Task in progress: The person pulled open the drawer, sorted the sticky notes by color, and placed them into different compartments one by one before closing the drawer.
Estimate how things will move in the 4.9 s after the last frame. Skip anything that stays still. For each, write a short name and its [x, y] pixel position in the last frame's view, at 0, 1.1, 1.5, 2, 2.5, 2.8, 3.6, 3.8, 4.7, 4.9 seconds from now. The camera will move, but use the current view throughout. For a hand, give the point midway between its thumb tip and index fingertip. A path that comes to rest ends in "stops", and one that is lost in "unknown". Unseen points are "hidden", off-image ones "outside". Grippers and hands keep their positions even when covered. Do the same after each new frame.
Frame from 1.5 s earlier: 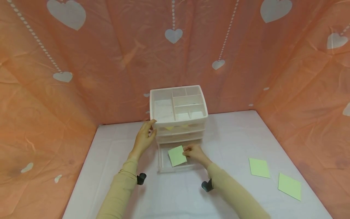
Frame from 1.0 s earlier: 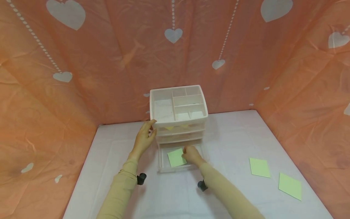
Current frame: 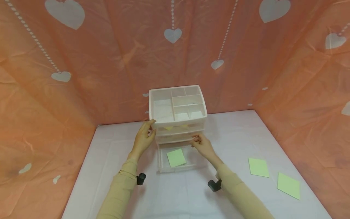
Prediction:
green sticky note pad: [259, 167] [259, 167] [258, 166] [256, 167] [251, 158] [246, 150] [204, 145] [194, 147] [182, 155] [182, 155]
right hand: [190, 139] [259, 153] [261, 165] [261, 171] [256, 161] [251, 153] [210, 144] [200, 146] [186, 155] [187, 155]

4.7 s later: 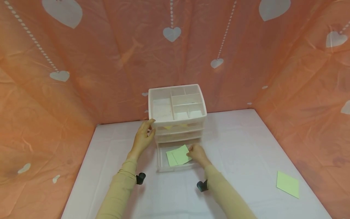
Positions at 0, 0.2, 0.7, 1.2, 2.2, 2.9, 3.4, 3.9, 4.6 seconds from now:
green sticky note pad: [288, 184] [288, 184] [288, 184] [288, 184] [288, 184] [287, 184] [288, 183] [286, 181] [248, 152]
right hand: [186, 154] [186, 154] [187, 152] [187, 145] [260, 147] [288, 175] [292, 187] [295, 176] [254, 148]

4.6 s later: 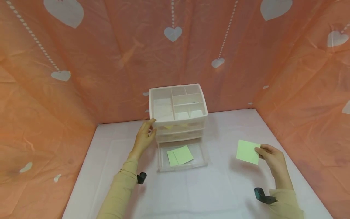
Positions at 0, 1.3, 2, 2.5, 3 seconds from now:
green sticky note pad: [248, 152] [188, 152] stops
right hand: [255, 148] [192, 146] [181, 160] [182, 167] unknown

